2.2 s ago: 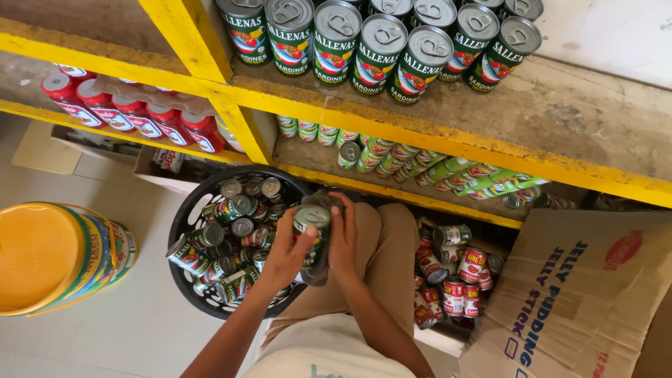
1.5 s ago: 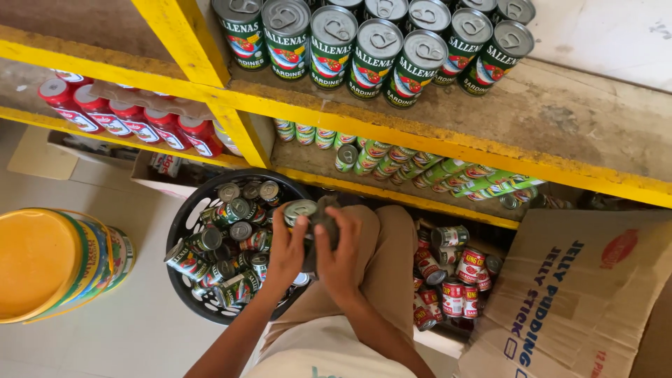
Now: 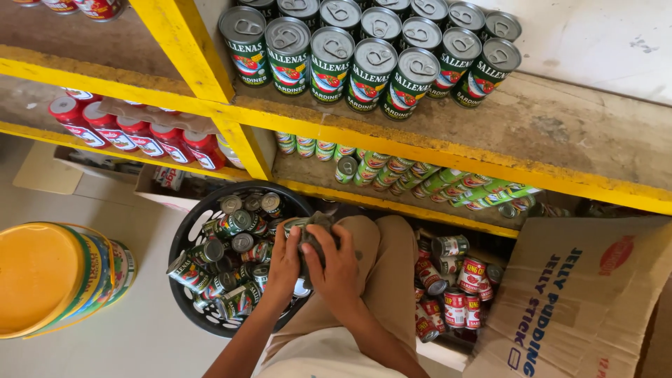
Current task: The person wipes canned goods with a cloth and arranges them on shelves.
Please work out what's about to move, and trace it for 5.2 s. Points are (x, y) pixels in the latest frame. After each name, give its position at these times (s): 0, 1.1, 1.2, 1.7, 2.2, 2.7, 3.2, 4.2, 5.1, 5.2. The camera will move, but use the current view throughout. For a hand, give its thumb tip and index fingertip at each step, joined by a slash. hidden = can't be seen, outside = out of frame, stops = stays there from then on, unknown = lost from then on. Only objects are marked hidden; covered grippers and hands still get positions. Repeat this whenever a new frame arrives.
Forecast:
green sardine can: (298, 237) (309, 248) (309, 248) (301, 234) (312, 238) (310, 241) (297, 242) (316, 240) (307, 243) (307, 243)
dark grey cloth: (316, 236) (331, 239) (329, 242) (322, 226) (327, 258) (327, 253) (319, 248) (343, 238) (330, 254) (330, 254)
left hand: (293, 229)/(302, 222) (308, 237)/(309, 226) (308, 236)/(310, 226) (296, 226)/(299, 220) (307, 228)/(303, 214) (312, 235)/(304, 223) (291, 231)/(293, 223) (330, 259)/(316, 217) (312, 257)/(318, 220) (313, 257)/(319, 220)
right hand: (307, 246)/(313, 227) (336, 232)/(337, 216) (338, 229)/(339, 214) (311, 240)/(319, 223) (338, 216)/(334, 206) (336, 219)/(335, 208) (318, 237)/(324, 220) (353, 222)/(355, 208) (320, 259)/(320, 238) (320, 257)/(320, 237)

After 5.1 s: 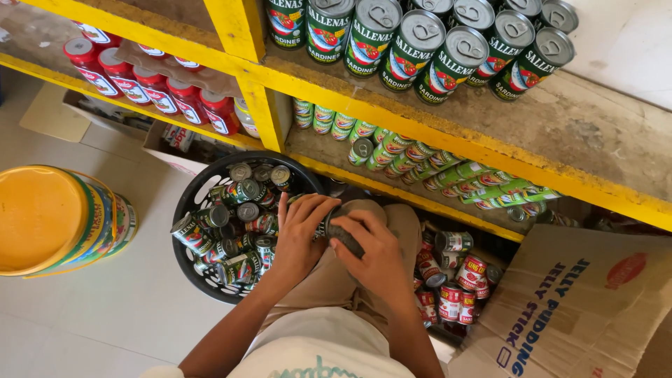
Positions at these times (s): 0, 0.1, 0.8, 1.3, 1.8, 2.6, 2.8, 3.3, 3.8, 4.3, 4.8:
dark grey cloth: (345, 237) (346, 238) (354, 253) (354, 250) (360, 241) (351, 223) (344, 227) (337, 267) (334, 221) (325, 222) (339, 246)
left hand: (323, 238)/(335, 202) (325, 239)/(336, 202) (335, 234)/(350, 203) (327, 232)/(344, 200) (332, 233)/(328, 191) (334, 224)/(327, 195) (329, 217)/(320, 193) (332, 217)/(327, 195) (314, 207)/(317, 201) (306, 209)/(311, 208) (316, 212)/(323, 203)
right hand: (335, 241)/(337, 220) (335, 239)/(337, 219) (349, 241)/(353, 224) (345, 239)/(351, 221) (359, 227)/(367, 209) (356, 215)/(362, 197) (339, 230)/(353, 209) (355, 207)/(339, 200) (335, 222)/(346, 205) (319, 225)/(336, 205) (355, 209)/(350, 199)

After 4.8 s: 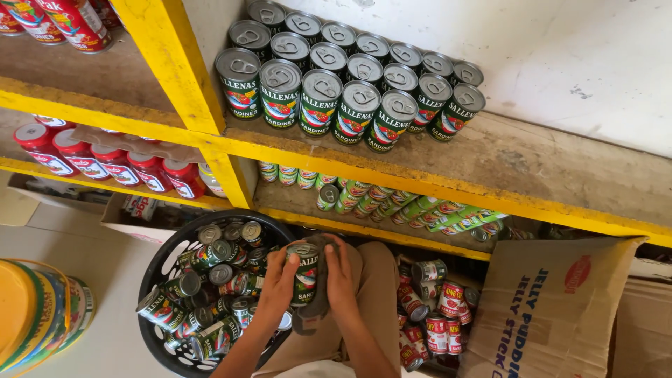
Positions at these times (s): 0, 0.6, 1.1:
dark grey cloth: (319, 286) (314, 268) (314, 294)
right hand: (330, 247)/(324, 238) (315, 254)/(321, 237) (320, 251)/(317, 241)

